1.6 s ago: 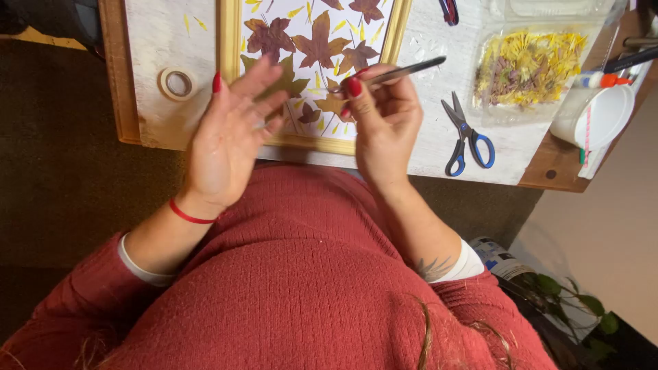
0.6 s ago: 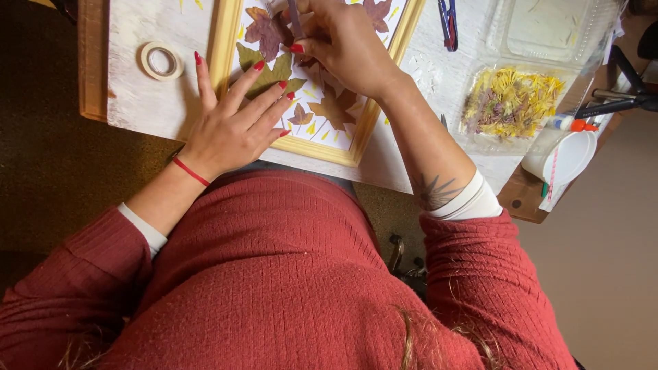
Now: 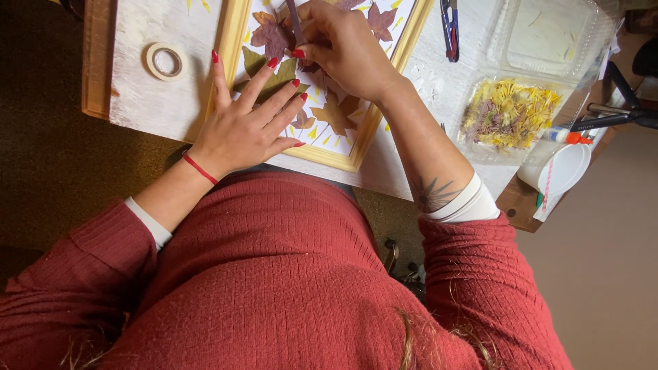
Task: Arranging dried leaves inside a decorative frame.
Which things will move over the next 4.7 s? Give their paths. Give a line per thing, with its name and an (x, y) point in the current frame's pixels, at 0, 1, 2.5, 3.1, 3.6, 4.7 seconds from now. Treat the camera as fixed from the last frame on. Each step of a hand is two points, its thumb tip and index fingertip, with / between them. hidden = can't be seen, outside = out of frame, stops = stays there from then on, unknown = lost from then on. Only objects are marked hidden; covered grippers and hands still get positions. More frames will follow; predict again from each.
metal tweezers: (295, 23) (292, 19) (466, 81) (445, 106) (444, 104) (409, 66)
left hand: (300, 145)/(296, 103) (302, 156)/(303, 98) (304, 158)/(305, 98) (346, 193)/(368, 153) (366, 184)/(391, 150) (340, 177)/(345, 149)
right hand: (302, 50)/(301, 24) (300, 50)/(297, 25) (445, 91)/(456, 78) (428, 115)/(437, 108) (431, 114)/(433, 109) (394, 84)/(399, 76)

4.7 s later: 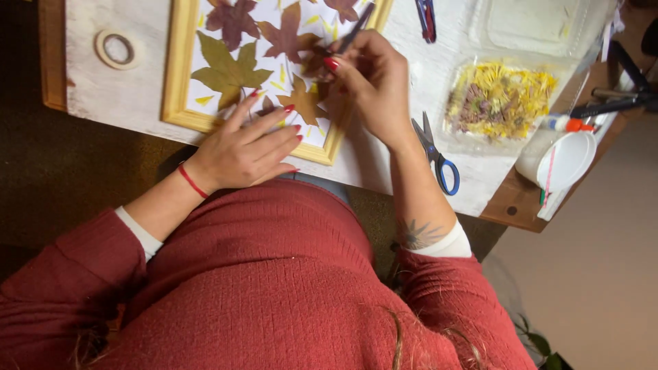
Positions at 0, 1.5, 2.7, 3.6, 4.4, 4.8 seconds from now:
metal tweezers: (347, 39) (278, 21) (311, 47) (300, 61) (289, 79) (258, 104)
left hand: (293, 170)/(295, 138) (273, 145)/(257, 93) (276, 147)/(258, 93) (276, 148)/(256, 94) (276, 152)/(256, 103) (270, 160)/(257, 114)
right hand: (334, 61)/(338, 52) (267, 43)/(272, 36) (296, 62)/(306, 56) (283, 64)/(299, 58) (297, 81)/(305, 84) (259, 115)/(254, 71)

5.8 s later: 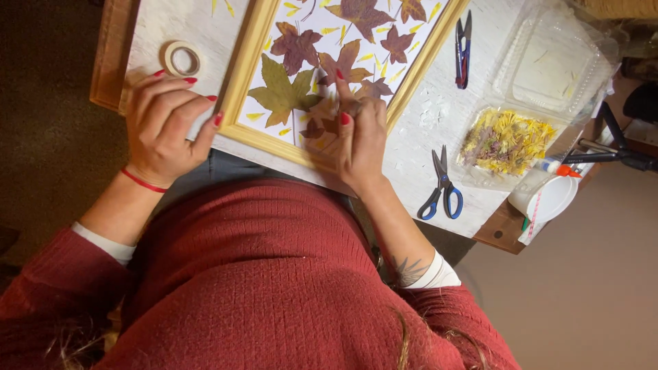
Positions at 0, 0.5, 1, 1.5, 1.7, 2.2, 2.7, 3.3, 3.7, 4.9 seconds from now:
metal tweezers: (350, 109) (336, 153) (310, 125) (426, 145) (423, 137) (416, 131) (418, 129) (416, 124) (433, 132) outside
roll of white tape: (182, 60) (189, 61) (196, 62) (203, 63) (227, 66) (255, 103) (264, 132) (173, 48) (186, 66) (162, 52)
left hand: (216, 117)/(208, 100) (198, 88)/(190, 60) (197, 85)/(195, 59) (212, 80)/(203, 41) (238, 88)/(234, 48) (258, 123)/(262, 95) (270, 147)/(276, 126) (197, 75)/(199, 54) (225, 86)/(222, 66) (268, 111)/(241, 63)
right hand: (344, 111)/(344, 80) (334, 160)/(335, 151) (312, 135)/(315, 103) (421, 144)/(419, 151) (413, 133)/(421, 141) (411, 134)/(422, 137) (403, 134)/(411, 138) (408, 140)/(422, 137) (425, 147)/(423, 140) outside

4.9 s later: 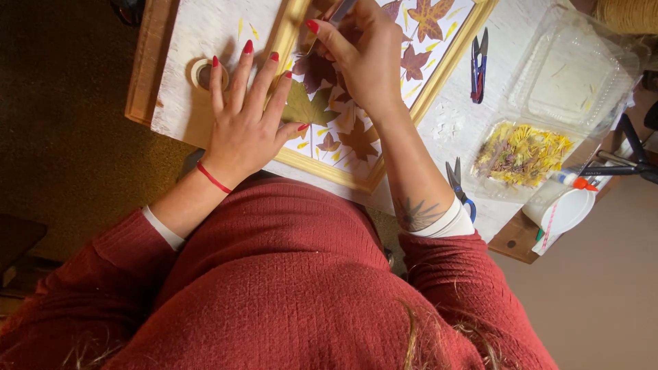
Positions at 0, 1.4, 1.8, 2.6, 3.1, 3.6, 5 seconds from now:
metal tweezers: (334, 18) (349, 31) (344, 43) (344, 47) (342, 38) (432, 121) (457, 163)
left hand: (303, 128)/(281, 83) (306, 125)/(286, 80) (307, 126)/(285, 77) (309, 132)/(284, 77) (308, 132)/(288, 78) (238, 102)/(229, 69) (205, 86)/(216, 63)
right hand: (317, 22)/(330, 24) (332, 30)/(342, 32) (334, 32)/(343, 38) (332, 39)/(341, 43) (328, 30)/(339, 34) (423, 112)/(426, 116) (450, 152)/(446, 154)

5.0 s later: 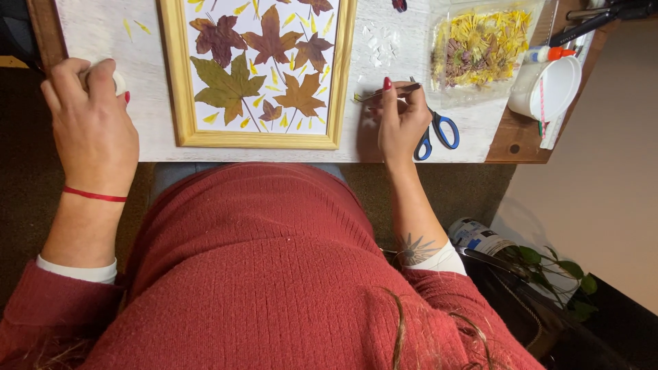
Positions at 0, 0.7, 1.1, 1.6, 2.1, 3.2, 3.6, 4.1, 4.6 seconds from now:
metal tweezers: (393, 90) (398, 96) (413, 105) (397, 102) (385, 102) (378, 99) stops
roll of white tape: (106, 82) (106, 84) (152, 121) (239, 174) (240, 162) (249, 142) (260, 142) stops
left hand: (116, 107)/(110, 81) (110, 109)/(106, 82) (156, 139)/(160, 103) (236, 191)/(249, 163) (240, 172)/(248, 156) (258, 159)/(261, 122) (263, 162)/(267, 126) (259, 161)/(265, 121) (258, 158)/(264, 121)
right hand: (389, 83)/(389, 89) (401, 87)/(398, 90) (405, 99)/(407, 103) (392, 106)/(407, 107) (383, 123)/(381, 119) (272, 148)/(274, 138) (281, 148)/(281, 141) (279, 149)/(275, 138) (278, 147)/(275, 142)

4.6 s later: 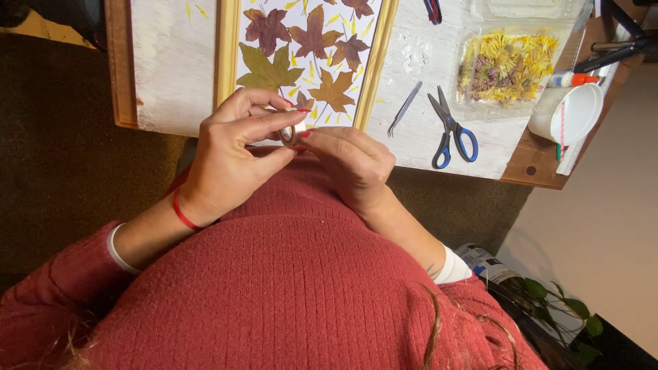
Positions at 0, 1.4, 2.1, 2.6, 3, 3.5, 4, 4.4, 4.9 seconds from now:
left hand: (292, 148)/(304, 112) (295, 148)/(306, 112) (296, 148)/(305, 111) (300, 150)/(305, 117) (303, 154)/(315, 122) (296, 149)/(308, 126) (299, 145)/(310, 122) (303, 149)/(309, 128) (304, 148)/(308, 128)
right hand: (312, 140)/(311, 133) (305, 142)/(320, 134) (301, 143)/(313, 133) (300, 144)/(328, 142) (303, 141)/(326, 137) (445, 147)/(462, 131) (446, 151)/(461, 133) (441, 155)/(463, 134) (440, 163)/(466, 142)

